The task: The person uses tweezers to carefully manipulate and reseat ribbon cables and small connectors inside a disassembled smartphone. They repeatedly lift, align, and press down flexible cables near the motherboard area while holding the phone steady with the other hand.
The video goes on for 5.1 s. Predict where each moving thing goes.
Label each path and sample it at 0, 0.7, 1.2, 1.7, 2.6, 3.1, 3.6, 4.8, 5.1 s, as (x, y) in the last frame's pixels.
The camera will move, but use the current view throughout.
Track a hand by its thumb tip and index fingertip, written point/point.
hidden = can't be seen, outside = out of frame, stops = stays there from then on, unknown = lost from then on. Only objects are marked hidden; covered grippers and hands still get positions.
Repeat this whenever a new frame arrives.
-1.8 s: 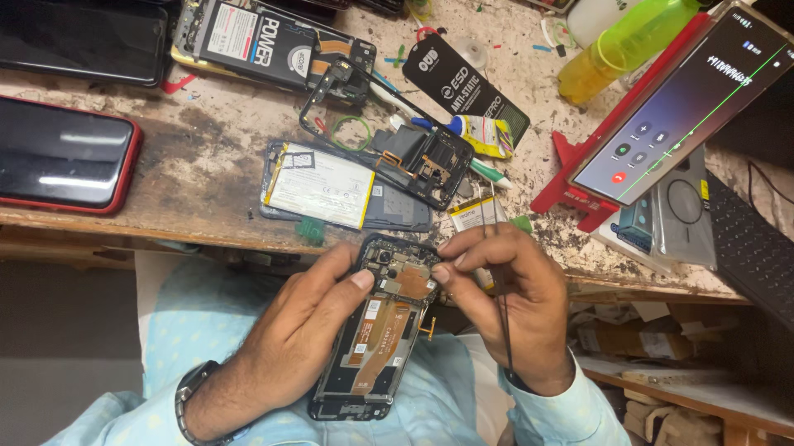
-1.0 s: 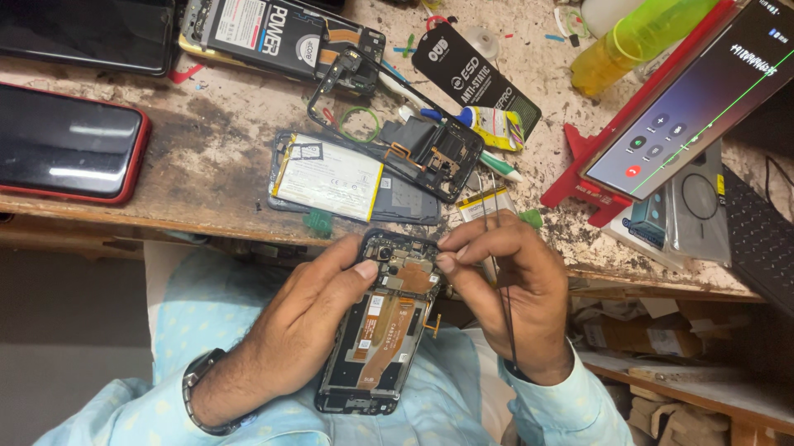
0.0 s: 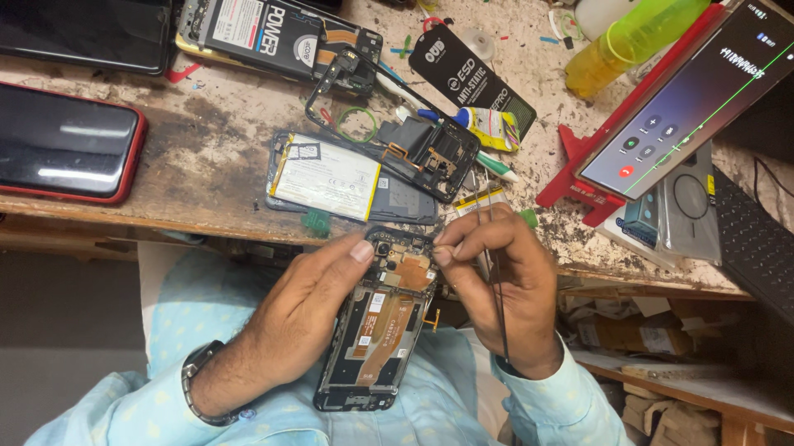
black tweezers: (498, 284) (488, 278) (497, 268) (472, 286) (473, 286) (476, 278) (471, 279) (473, 281) (483, 287)
left hand: (362, 251)/(398, 250) (361, 254)/(390, 262) (355, 254)/(379, 272) (356, 254)/(362, 281) (390, 272)/(390, 240) (394, 292)/(384, 265) (379, 266)/(381, 262) (359, 259)/(386, 256) (356, 255)/(382, 237)
right hand: (441, 254)/(462, 253) (438, 247)/(460, 243) (448, 254)/(467, 243) (409, 284)/(445, 251) (409, 273)/(446, 247) (420, 262)/(449, 241) (419, 260)/(448, 245) (415, 269)/(449, 244) (423, 278)/(461, 250)

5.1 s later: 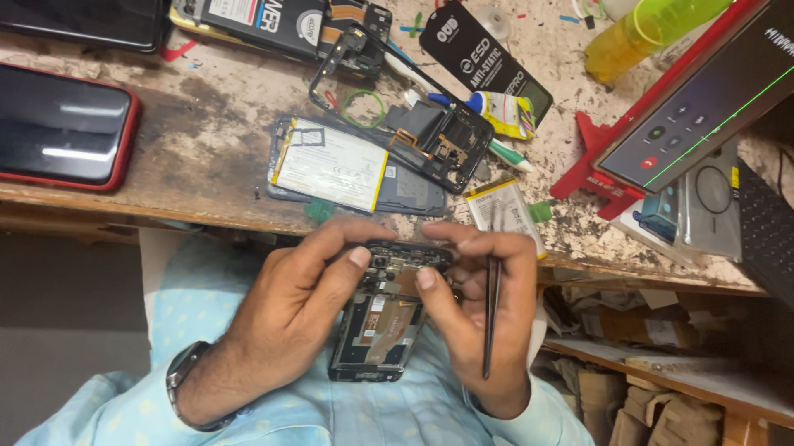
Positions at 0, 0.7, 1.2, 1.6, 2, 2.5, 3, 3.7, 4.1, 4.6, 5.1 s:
black tweezers: (493, 289) (498, 317) (495, 294) (495, 300) (489, 298) (478, 301) (470, 294) (470, 284) stops
left hand: (359, 254)/(387, 235) (352, 248)/(376, 225) (359, 251)/(381, 225) (357, 254)/(383, 224) (357, 248)/(378, 221) (347, 247)/(368, 225) (351, 242)/(375, 220) (353, 252)/(382, 227) (351, 257)/(378, 224) (351, 271)/(379, 228) (352, 271)/(379, 229)
right hand: (429, 277)/(470, 248) (432, 298)/(478, 276) (439, 268)/(485, 253) (441, 270)/(486, 261) (438, 264)/(479, 261) (405, 295)/(456, 266) (406, 301)/(438, 270) (417, 299)/(443, 272) (414, 305)/(451, 280) stops

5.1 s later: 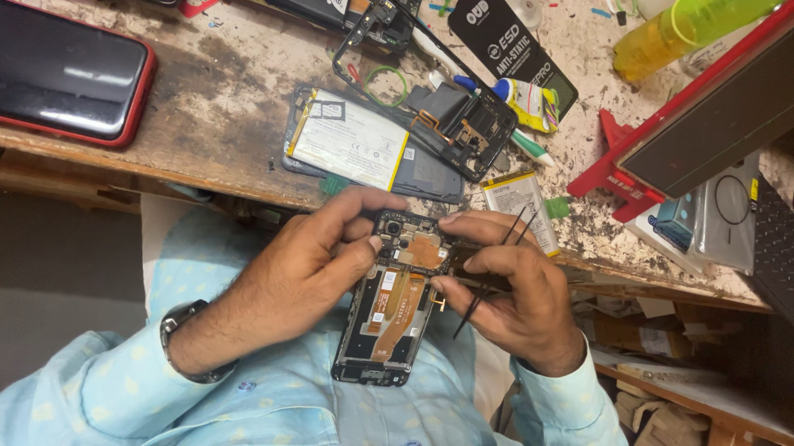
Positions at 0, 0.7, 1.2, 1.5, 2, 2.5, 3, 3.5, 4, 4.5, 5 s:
black tweezers: (493, 273) (491, 276) (496, 275) (493, 272) (496, 261) (496, 265) (497, 268) (500, 274) (497, 278) (501, 286) (508, 293)
left hand: (369, 247)/(398, 207) (370, 245)/(399, 208) (371, 245)/(395, 208) (375, 246)/(401, 208) (379, 252)/(406, 209) (410, 252)/(405, 215) (414, 263)/(414, 211) (415, 260)/(411, 231) (417, 261)/(413, 231) (414, 266)/(409, 230) (418, 263)/(406, 223)
right hand: (429, 285)/(475, 261) (429, 285)/(474, 263) (443, 275)/(482, 262) (447, 262)/(491, 249) (443, 257)/(485, 238) (446, 258)/(491, 243) (447, 262)/(492, 244) (452, 266)/(488, 250) (448, 268)/(485, 258) (453, 272)/(488, 261) (459, 285)/(489, 269)

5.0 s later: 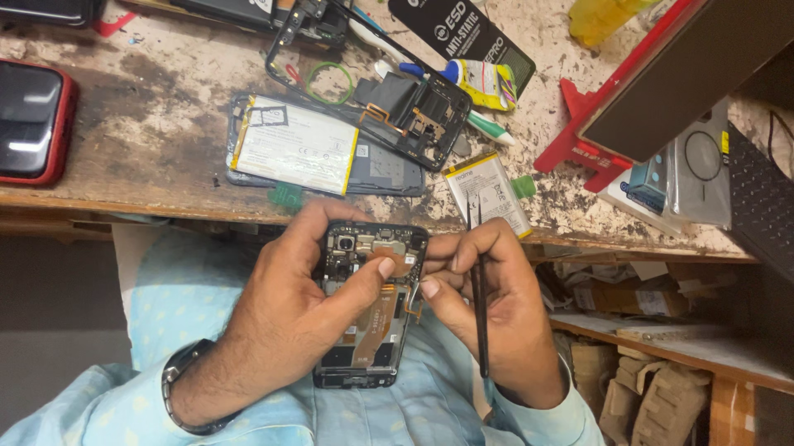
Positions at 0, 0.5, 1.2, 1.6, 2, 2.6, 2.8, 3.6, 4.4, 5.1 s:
opened smartphone with exposed motherboard: (367, 307) (374, 304) (363, 306) (362, 311) (363, 310) (367, 314) (368, 314) (371, 322) (386, 328) (382, 319)
black tweezers: (479, 286) (487, 289) (503, 289) (498, 291) (493, 292) (517, 289) (514, 287) (508, 246) (506, 273) (500, 319)
left hand: (382, 267)/(367, 226) (379, 267)/(373, 213) (368, 248)/(365, 200) (364, 251)/(367, 203) (363, 252)/(367, 203) (370, 259)/(374, 209) (370, 260)/(376, 212) (373, 267)/(385, 218) (382, 282)/(403, 233) (383, 280)/(396, 220)
right hand: (429, 283)/(457, 263) (443, 271)/(459, 255) (494, 288)/(484, 262) (480, 290)/(472, 269) (483, 288)/(471, 271) (511, 281)/(497, 262) (485, 282)/(484, 263) (498, 246)/(483, 243) (510, 275)/(490, 283) (441, 290)/(476, 295)

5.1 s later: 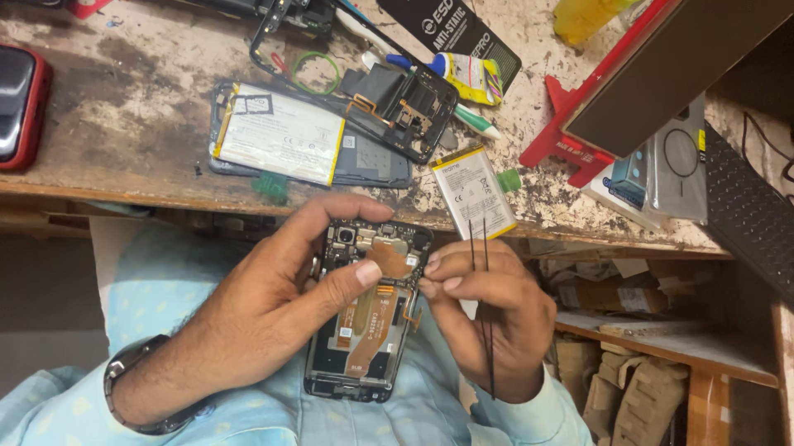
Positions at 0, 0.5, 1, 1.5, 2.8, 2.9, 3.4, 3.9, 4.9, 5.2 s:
opened smartphone with exposed motherboard: (366, 311) (360, 313) (354, 309) (355, 309) (345, 304) (346, 305) (350, 298) (353, 300) (343, 289) (342, 285)
black tweezers: (485, 310) (499, 287) (486, 308) (513, 272) (458, 267) (460, 269) (466, 265) (461, 265) (446, 250) (444, 237)
left hand: (368, 270)/(381, 210) (363, 267)/(375, 214) (356, 261)/(363, 205) (364, 263)/(368, 211) (357, 255)/(349, 193) (356, 256)/(349, 192) (319, 252)/(344, 190) (316, 246)/(343, 203) (310, 220)/(325, 205) (292, 222)/(322, 200)
right hand: (427, 281)/(461, 285) (440, 284)/(476, 270) (431, 319)/(466, 301) (469, 255)/(495, 242) (395, 252)/(434, 230) (397, 252)/(436, 230) (407, 252)/(440, 227) (400, 246)/(435, 225) (385, 236)/(419, 211) (384, 228)/(417, 200)

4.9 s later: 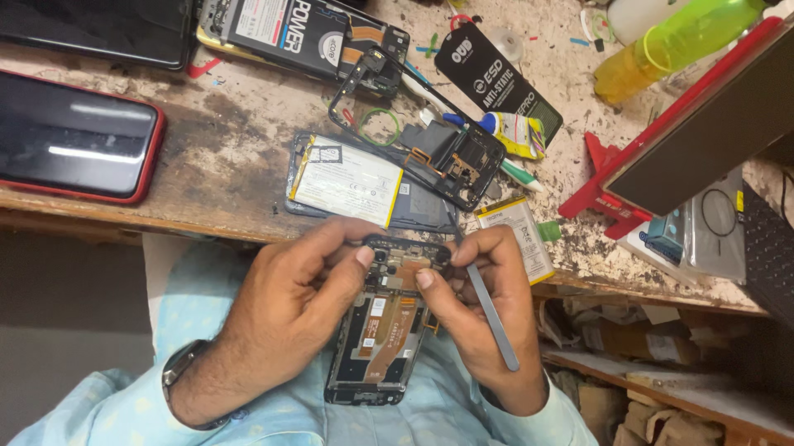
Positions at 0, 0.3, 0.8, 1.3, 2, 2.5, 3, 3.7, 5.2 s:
opened smartphone with exposed motherboard: (386, 321) (386, 317) (387, 317) (402, 315) (413, 311) (423, 303) (427, 297) (414, 284) (405, 302)
left hand: (364, 256)/(376, 242) (349, 256)/(373, 238) (358, 283)/(376, 236) (373, 284)/(385, 231) (377, 277)/(388, 227) (387, 277)/(393, 222) (395, 282)/(396, 227) (370, 260)/(371, 212) (395, 277)/(386, 226)
right hand: (426, 275)/(459, 255) (426, 267)/(458, 245) (429, 269)/(461, 247) (407, 284)/(460, 246) (418, 277)/(467, 246) (422, 276)/(473, 243) (422, 274)/(469, 244) (438, 285)/(475, 252) (422, 272)/(461, 260)

